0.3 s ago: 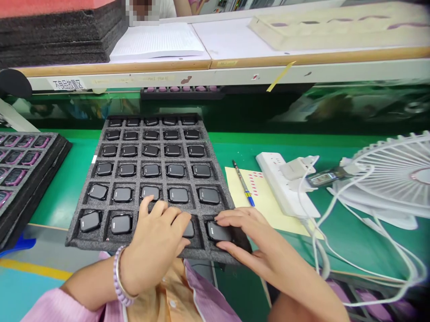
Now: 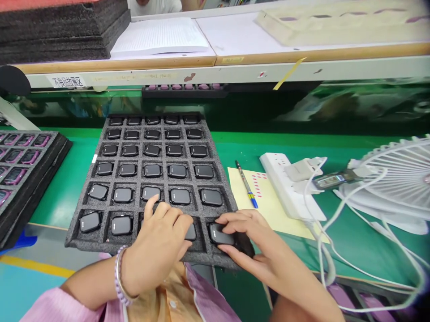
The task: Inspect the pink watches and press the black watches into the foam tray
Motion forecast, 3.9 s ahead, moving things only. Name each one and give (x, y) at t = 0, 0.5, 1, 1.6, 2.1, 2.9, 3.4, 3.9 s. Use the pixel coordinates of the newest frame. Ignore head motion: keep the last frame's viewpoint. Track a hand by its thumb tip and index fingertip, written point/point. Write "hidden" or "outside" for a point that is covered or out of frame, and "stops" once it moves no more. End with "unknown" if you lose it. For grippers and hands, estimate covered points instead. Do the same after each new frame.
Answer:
left hand: (188, 239)/(189, 228) (189, 242)/(186, 231) (190, 242)/(187, 230) (191, 243)/(187, 229) (191, 243)/(187, 230) (192, 242)/(187, 230) (184, 240)/(180, 224) unknown
right hand: (224, 238)/(224, 234) (223, 238)/(229, 239) (223, 236)/(230, 239) (221, 237)/(229, 240) (221, 237)/(230, 240) (221, 237)/(230, 240) (249, 240)/(254, 228) (285, 230)/(283, 236)

